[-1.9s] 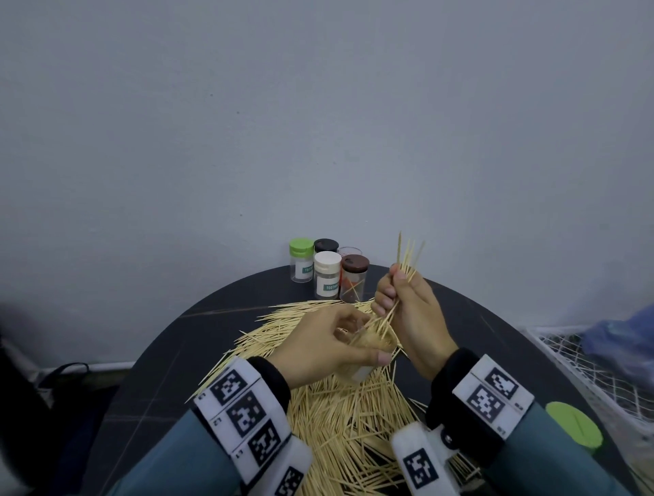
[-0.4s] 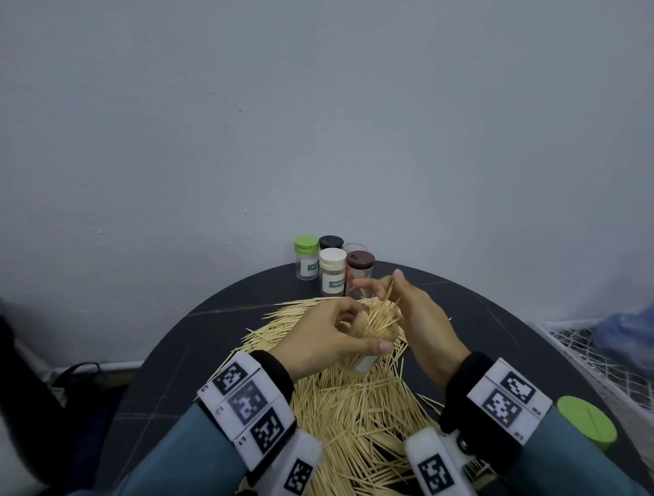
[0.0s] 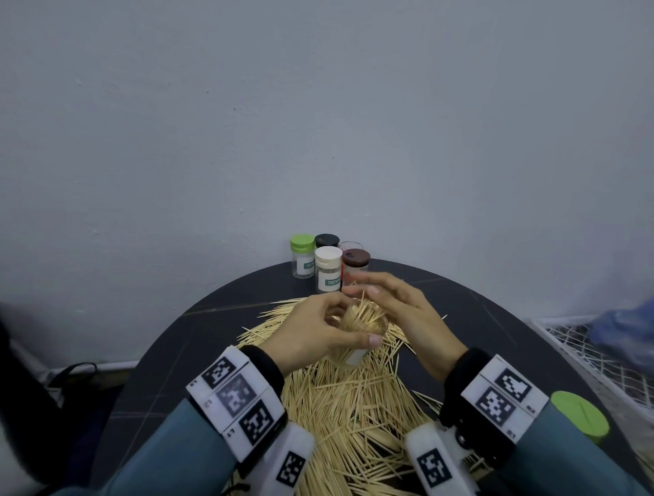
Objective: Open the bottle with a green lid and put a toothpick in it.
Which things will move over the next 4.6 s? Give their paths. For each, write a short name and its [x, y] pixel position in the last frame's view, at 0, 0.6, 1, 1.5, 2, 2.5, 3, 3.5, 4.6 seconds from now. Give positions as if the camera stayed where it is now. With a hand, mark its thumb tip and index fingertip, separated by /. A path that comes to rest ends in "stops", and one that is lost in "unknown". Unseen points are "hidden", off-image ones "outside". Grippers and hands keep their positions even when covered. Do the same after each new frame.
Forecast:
clear plastic toothpick bottle: [358, 334] [339, 323] [342, 316] [339, 314] [341, 316] [341, 319] [338, 310] [335, 296] [335, 297]
bunch of toothpicks: [365, 312] [345, 305] hidden hidden hidden hidden hidden hidden hidden
left hand: [379, 333]/[366, 302] [367, 322]/[350, 292] [372, 343]/[360, 298] [365, 336]/[351, 292] [368, 341]/[354, 297] [369, 345]/[355, 299] [363, 328]/[347, 286] [358, 312]/[339, 273] [359, 314]/[339, 275]
right hand: [368, 287]/[349, 277] [358, 300]/[356, 289] [360, 307]/[360, 303] [359, 304]/[352, 295] [356, 302]/[359, 300] [350, 320]/[350, 313] [380, 317]/[378, 307] [362, 344]/[367, 322] [372, 333]/[372, 333]

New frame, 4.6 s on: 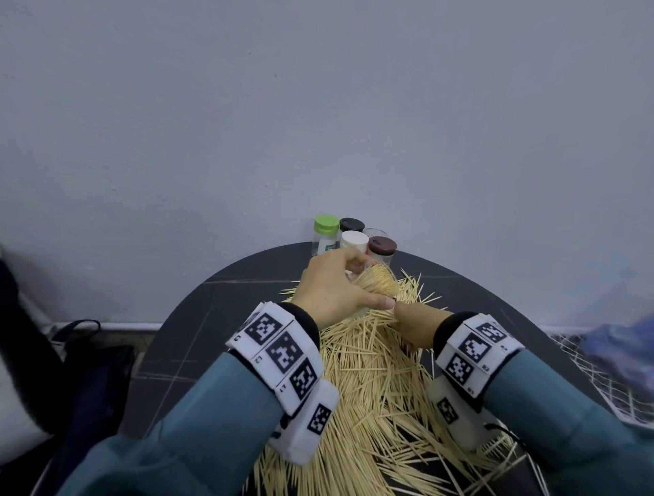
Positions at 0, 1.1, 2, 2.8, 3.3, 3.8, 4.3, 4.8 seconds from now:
clear plastic toothpick bottle: [373, 283] [375, 297] [391, 328] [394, 331] [405, 343] [393, 334] [394, 332] [396, 324]
bunch of toothpicks: hidden [437, 277] [423, 274] [419, 298] [419, 310] [407, 301] [406, 306] [404, 297]
left hand: [399, 302]/[377, 261] [399, 316]/[380, 275] [422, 319]/[399, 286] [420, 335]/[405, 298] [432, 344]/[418, 315] [418, 326]/[405, 305] [422, 325]/[396, 300] [427, 318]/[404, 293]
right hand: [396, 322]/[394, 322] [427, 282]/[431, 299] [410, 275]/[384, 265] [411, 275]/[389, 281] [413, 279]/[390, 302] [398, 305]/[383, 290] [429, 270]/[420, 278] [417, 281]/[411, 287]

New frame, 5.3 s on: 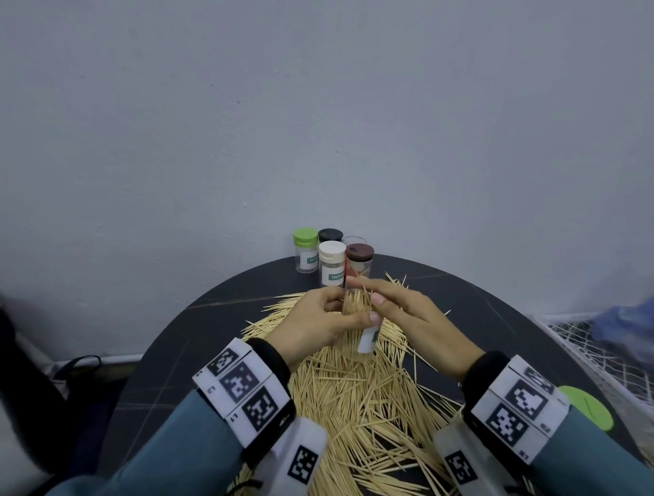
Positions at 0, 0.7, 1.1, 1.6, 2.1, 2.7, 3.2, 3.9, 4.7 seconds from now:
clear plastic toothpick bottle: [360, 325] [348, 316] [343, 310] [356, 311] [357, 320] [360, 313] [330, 294] [325, 301] [343, 308]
left hand: [379, 312]/[372, 291] [371, 305]/[358, 287] [369, 313]/[352, 283] [377, 338]/[369, 289] [384, 344]/[375, 298] [380, 334]/[369, 291] [352, 304]/[336, 270] [347, 314]/[333, 278] [366, 322]/[352, 284]
right hand: [367, 292]/[344, 280] [370, 293]/[346, 279] [368, 298]/[349, 279] [373, 310]/[358, 306] [365, 319]/[362, 309] [379, 302]/[377, 295] [376, 336]/[385, 315] [369, 322]/[379, 333] [398, 341]/[398, 349]

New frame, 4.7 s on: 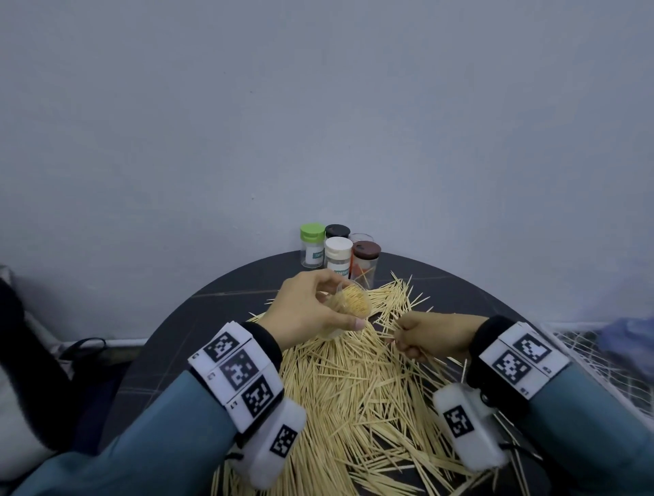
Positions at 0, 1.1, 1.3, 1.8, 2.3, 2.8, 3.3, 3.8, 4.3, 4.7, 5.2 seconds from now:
clear plastic toothpick bottle: [347, 306] [365, 326] [364, 321] [361, 319] [365, 324] [356, 314] [360, 326] [354, 314] [350, 311] stops
bunch of toothpicks: [399, 339] [399, 264] [391, 268] [389, 271] [383, 289] [372, 284] [369, 293] [362, 284] [356, 282] hidden hidden
left hand: [369, 322]/[357, 282] [387, 326]/[380, 299] [395, 323]/[383, 292] [386, 317]/[378, 277] [390, 328]/[380, 280] [382, 311]/[371, 287] [383, 323]/[375, 302] [375, 304]/[370, 286] [372, 301]/[366, 281] [368, 296]/[365, 281] [365, 293]/[361, 275]
right hand: [400, 342]/[401, 349] [398, 249]/[386, 254] [391, 256]/[377, 257] [379, 266]/[375, 254] [384, 256]/[366, 270] [392, 251]/[355, 252] [378, 261]/[346, 274] [375, 266]/[352, 268] [367, 274]/[342, 262] [368, 273]/[349, 247] [351, 288]/[329, 265]

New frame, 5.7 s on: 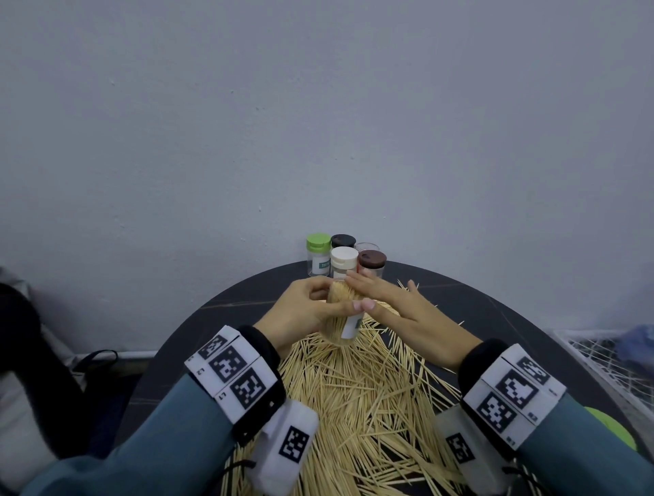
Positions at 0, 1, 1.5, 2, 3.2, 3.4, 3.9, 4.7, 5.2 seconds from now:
clear plastic toothpick bottle: [342, 314] [344, 309] [346, 307] [338, 284] [339, 289] [341, 290] [341, 296] [374, 334] [370, 325]
bunch of toothpicks: hidden hidden hidden hidden [390, 327] [386, 324] [384, 317] [424, 255] [391, 275]
left hand: [365, 301]/[357, 283] [369, 330]/[362, 286] [369, 324]/[362, 282] [353, 293]/[342, 259] [357, 292]/[347, 263] [359, 295]/[349, 264] [360, 302]/[350, 266] [394, 334]/[390, 307] [386, 313]/[386, 292]
right hand: [365, 299]/[340, 272] [354, 303]/[362, 306] [355, 301]/[357, 298] [385, 320]/[373, 294] [375, 318]/[385, 324] [381, 322]/[385, 336] [366, 315]/[378, 321] [418, 241]/[413, 245] [382, 273]/[355, 276]

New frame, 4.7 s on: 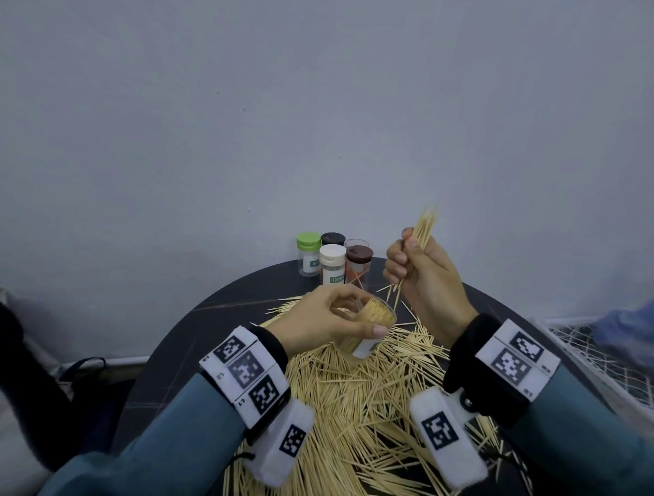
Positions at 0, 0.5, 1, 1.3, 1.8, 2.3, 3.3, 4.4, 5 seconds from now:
clear plastic toothpick bottle: [367, 328] [363, 320] [366, 326] [366, 317] [366, 326] [362, 319] [350, 307] [339, 302] [346, 296]
bunch of toothpicks: [413, 251] [382, 270] [384, 278] [382, 274] [383, 292] [379, 288] hidden hidden hidden
left hand: [386, 327]/[382, 301] [378, 307]/[378, 287] [381, 314]/[383, 294] [381, 304]/[381, 288] [382, 316]/[381, 299] [377, 306]/[378, 293] [363, 288]/[365, 277] [354, 288]/[349, 273] [362, 323]/[360, 276]
right hand: [407, 237]/[402, 241] [373, 268]/[348, 272] [380, 259]/[363, 271] [380, 259]/[364, 275] [390, 253]/[362, 265] [386, 256]/[361, 267] [369, 269]/[341, 260] [364, 279]/[344, 260] [359, 299]/[358, 297]

